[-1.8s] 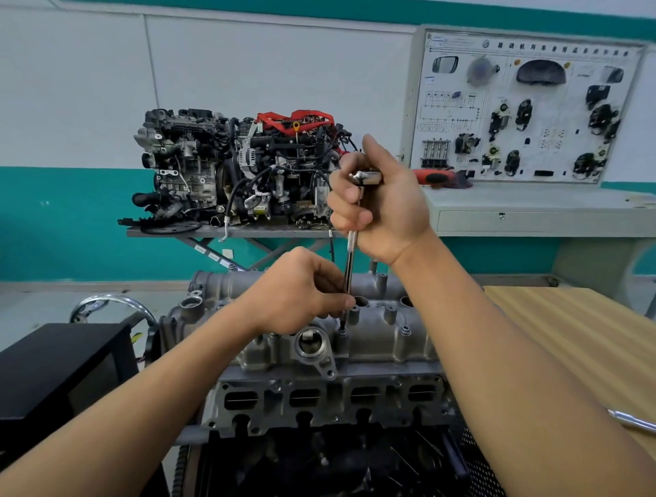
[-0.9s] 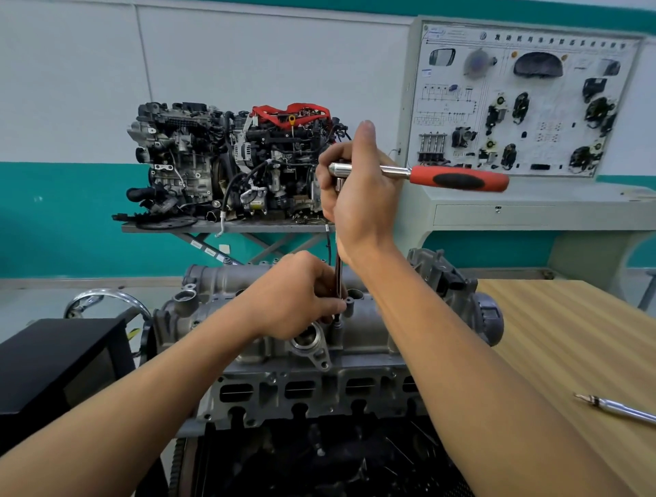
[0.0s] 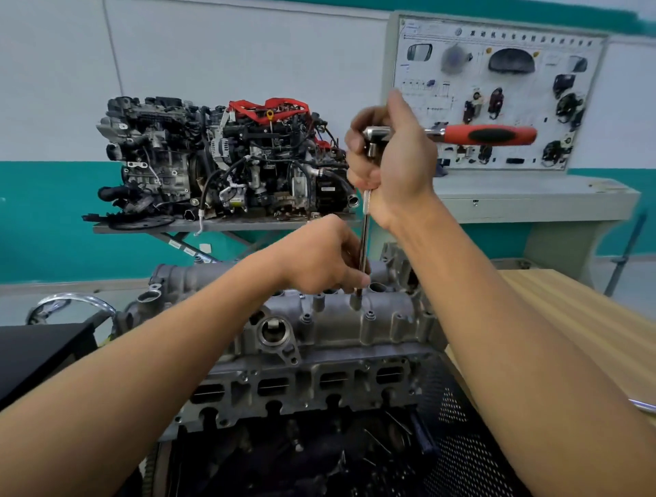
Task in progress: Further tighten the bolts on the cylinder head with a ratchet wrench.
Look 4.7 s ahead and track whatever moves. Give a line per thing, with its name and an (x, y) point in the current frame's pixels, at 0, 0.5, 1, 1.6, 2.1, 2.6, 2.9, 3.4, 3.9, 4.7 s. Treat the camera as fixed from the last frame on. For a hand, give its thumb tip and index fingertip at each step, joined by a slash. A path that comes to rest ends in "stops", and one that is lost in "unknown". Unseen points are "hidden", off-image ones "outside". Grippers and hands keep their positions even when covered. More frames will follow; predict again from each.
red-handled ratchet wrench with extension bar: (375, 138) (404, 168) (412, 172) (395, 169) (402, 176) (408, 160) (467, 152) outside outside outside
small socket bit: (359, 293) (378, 306) (377, 307) (378, 309) (378, 312) (380, 305) hidden hidden hidden hidden
left hand: (366, 279)/(357, 276) (385, 298)/(376, 293) (381, 299)/(379, 296) (384, 294)/(380, 297) (385, 300)/(383, 301) (385, 291)/(386, 292) (404, 288)/(411, 290) outside outside outside
right hand: (384, 98)/(356, 128) (405, 130)/(386, 156) (424, 135)/(395, 162) (389, 136)/(385, 159) (411, 136)/(386, 167) (410, 119)/(389, 148) (479, 126)/(454, 132) outside outside outside

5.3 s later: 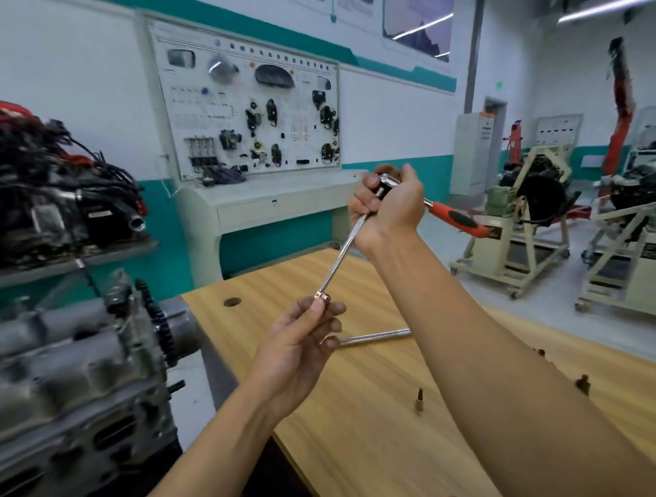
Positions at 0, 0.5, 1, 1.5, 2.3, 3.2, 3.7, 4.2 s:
red-handled ratchet wrench with extension bar: (385, 185) (262, 131) (46, 101) outside (11, 198) outside outside outside
small socket bit: (320, 299) (176, 288) (76, 308) outside (20, 335) (18, 340) (12, 343) (6, 347)
left hand: (324, 301)/(330, 299) (174, 290)/(189, 284) outside/(24, 306) (12, 310)/(5, 314) (35, 315)/(34, 317) (33, 318)/(27, 319) (38, 310)/(13, 317) (32, 322)/(11, 328)
right hand: (392, 169)/(379, 172) (282, 114)/(257, 115) (81, 77)/(22, 80) outside outside outside outside outside

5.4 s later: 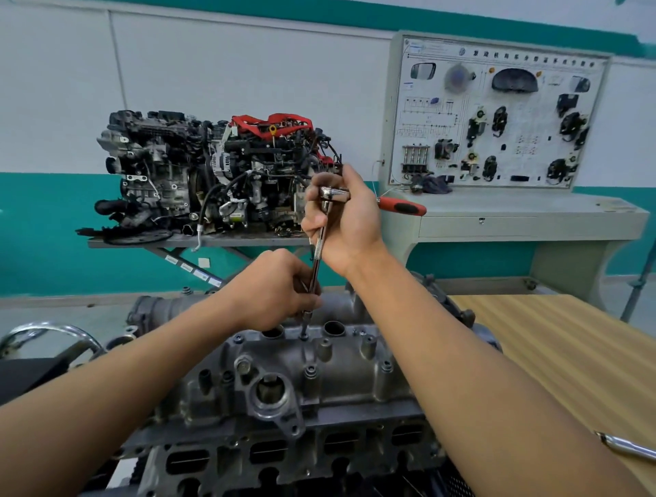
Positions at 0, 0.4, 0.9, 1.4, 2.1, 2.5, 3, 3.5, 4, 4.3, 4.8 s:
red-handled ratchet wrench with extension bar: (331, 198) (340, 200) (302, 198) (311, 201) (322, 200) (320, 164) (244, 202) (244, 196) (236, 198) (227, 201) (216, 140)
small socket bit: (305, 323) (307, 324) (303, 323) (304, 325) (304, 326) (290, 301) (228, 332) (231, 333) (229, 335) (228, 335) (185, 295)
left hand: (323, 298)/(316, 297) (326, 300)/(315, 299) (318, 280)/(310, 283) (319, 289)/(314, 294) (320, 302)/(309, 306) (301, 292)/(298, 288) (240, 325)/(236, 316) (245, 322)/(242, 314) (244, 327)/(238, 322) (241, 328)/(236, 324) (208, 283)/(205, 281)
right hand: (340, 167)/(313, 185) (327, 173)/(321, 182) (305, 160)/(277, 180) (315, 160)/(292, 184) (281, 191)/(285, 182) (296, 138)/(301, 141) (214, 183)/(212, 193) (222, 177)/(213, 188) (199, 181)/(191, 196) (203, 175)/(196, 196) (192, 101)/(179, 125)

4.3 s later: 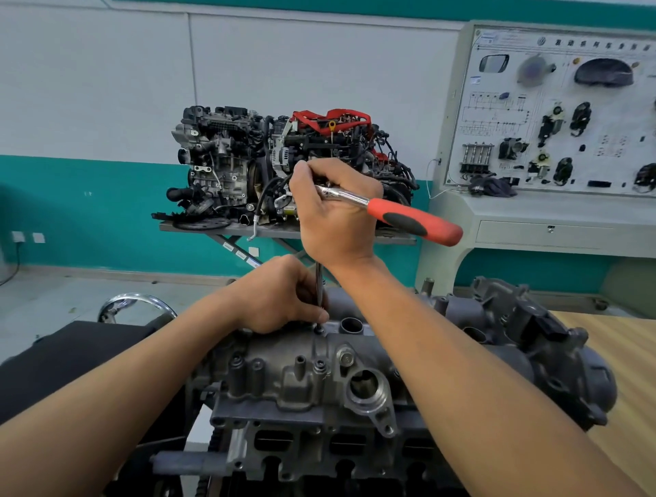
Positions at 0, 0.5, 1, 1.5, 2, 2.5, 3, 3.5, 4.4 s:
red-handled ratchet wrench with extension bar: (326, 194) (327, 133) (274, 183) (274, 183) (266, 180) (274, 189) (265, 183) outside outside
small socket bit: (319, 325) (284, 282) (253, 318) (251, 319) hidden hidden hidden (567, 343) hidden
left hand: (325, 318)/(322, 314) (301, 272)/(297, 270) (268, 307)/(264, 300) (260, 306)/(262, 301) (259, 308)/(259, 307) (269, 304)/(268, 309) (266, 300)/(269, 305) (633, 310)/(631, 328) outside
right hand: (308, 167)/(300, 187) (310, 94)/(298, 117) (249, 165)/(246, 183) (242, 161)/(235, 168) (219, 171)/(206, 177) (245, 179)/(229, 178) (233, 168)/(220, 168) outside/(638, 164) outside

